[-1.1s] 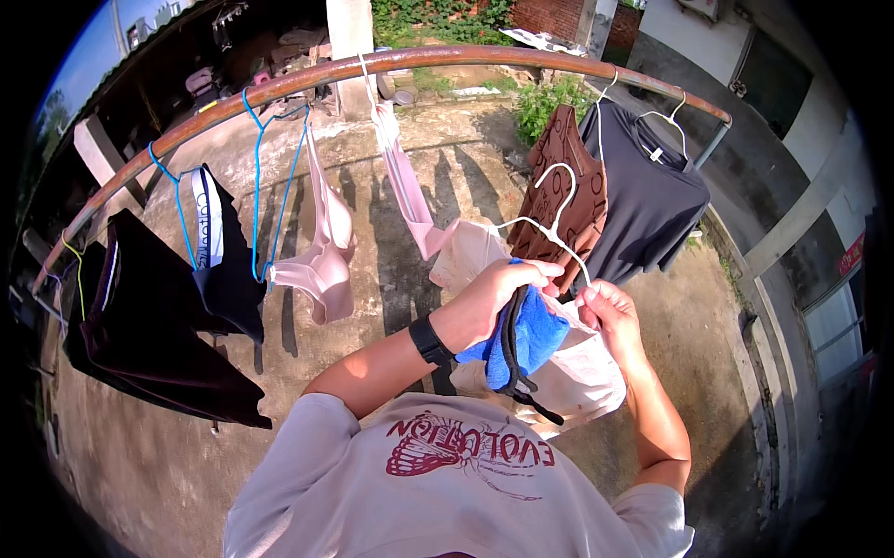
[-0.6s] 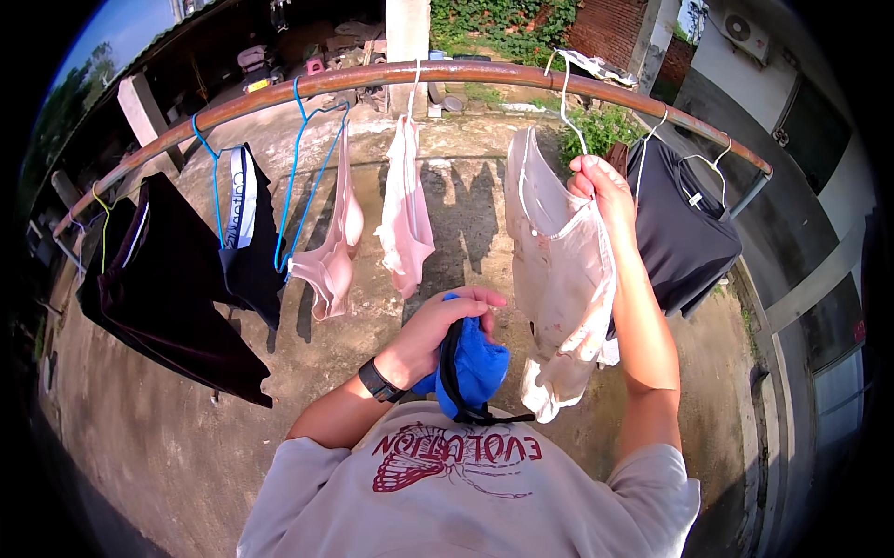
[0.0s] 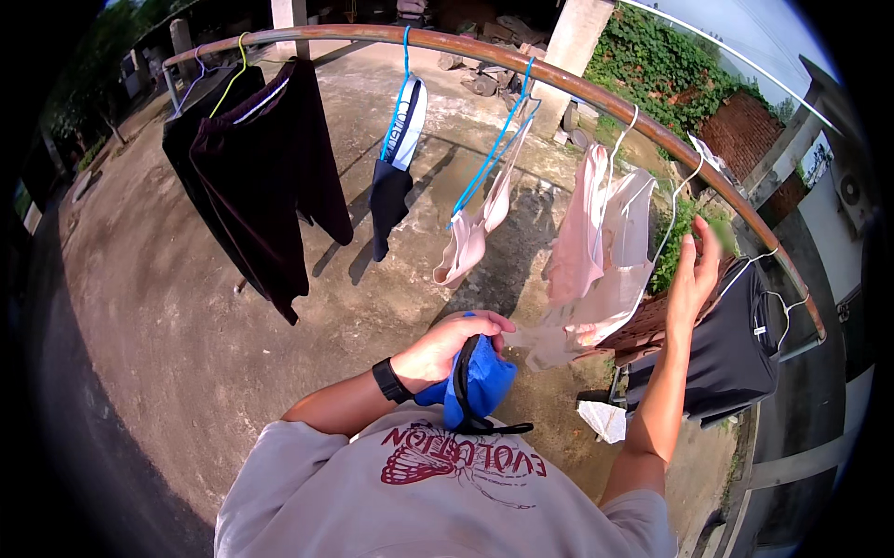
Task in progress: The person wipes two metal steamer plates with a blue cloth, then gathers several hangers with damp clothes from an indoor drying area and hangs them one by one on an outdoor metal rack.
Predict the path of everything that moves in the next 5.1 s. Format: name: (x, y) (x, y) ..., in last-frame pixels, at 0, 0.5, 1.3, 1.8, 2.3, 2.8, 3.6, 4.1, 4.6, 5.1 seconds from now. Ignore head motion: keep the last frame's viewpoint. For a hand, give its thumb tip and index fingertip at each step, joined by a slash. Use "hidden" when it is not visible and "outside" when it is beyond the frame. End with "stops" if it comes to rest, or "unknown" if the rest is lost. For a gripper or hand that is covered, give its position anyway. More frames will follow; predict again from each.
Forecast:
blue cloth with black trim: (475, 382) (341, 372) (262, 362) (262, 365) (252, 364) (211, 371) (115, 395) (76, 397) (49, 400) hidden
blue hanger with navy underwear: (397, 156) (386, 149) (365, 153) (315, 134) (315, 134) (315, 134) hidden hidden hidden hidden
blue hanger with pale pink bra: (482, 206) (482, 206) (482, 206) (456, 199) (455, 181) (426, 198) hidden hidden hidden hidden
left hand: (496, 327)/(510, 328) (347, 316)/(365, 316) (255, 312)/(269, 309) (257, 312)/(272, 308) (242, 315)/(257, 312) (186, 339)/(192, 337) (105, 396)/(109, 398) (67, 405)/(73, 405) (44, 400)/(44, 399) unknown
right hand: (686, 235)/(692, 216) (392, 105)/(413, 102) (371, 87)/(386, 86) (479, 88)/(513, 72) (494, 105)/(494, 112) (308, 321)/(302, 334) (103, 378)/(110, 387) (74, 390)/(71, 389) (42, 386)/(41, 389) unknown

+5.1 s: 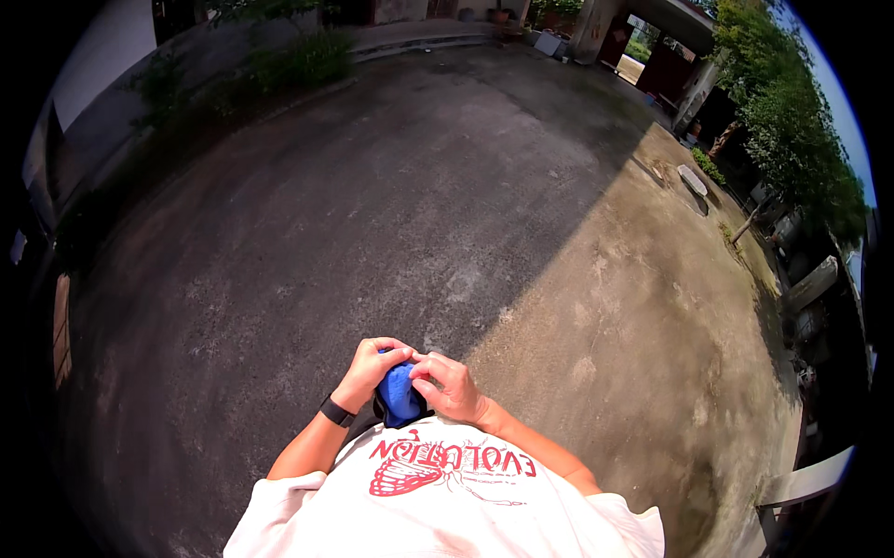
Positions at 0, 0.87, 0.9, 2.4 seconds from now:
blue cloth with black trim: (400, 391) (428, 134) (428, 131) (436, 66)
left hand: (410, 353)/(414, 356) (429, 124)/(428, 126) (428, 122)/(427, 124) (430, 65)/(428, 66)
right hand: (418, 382)/(418, 376) (436, 131)/(432, 123) (435, 128)/(431, 120) (439, 63)/(434, 65)

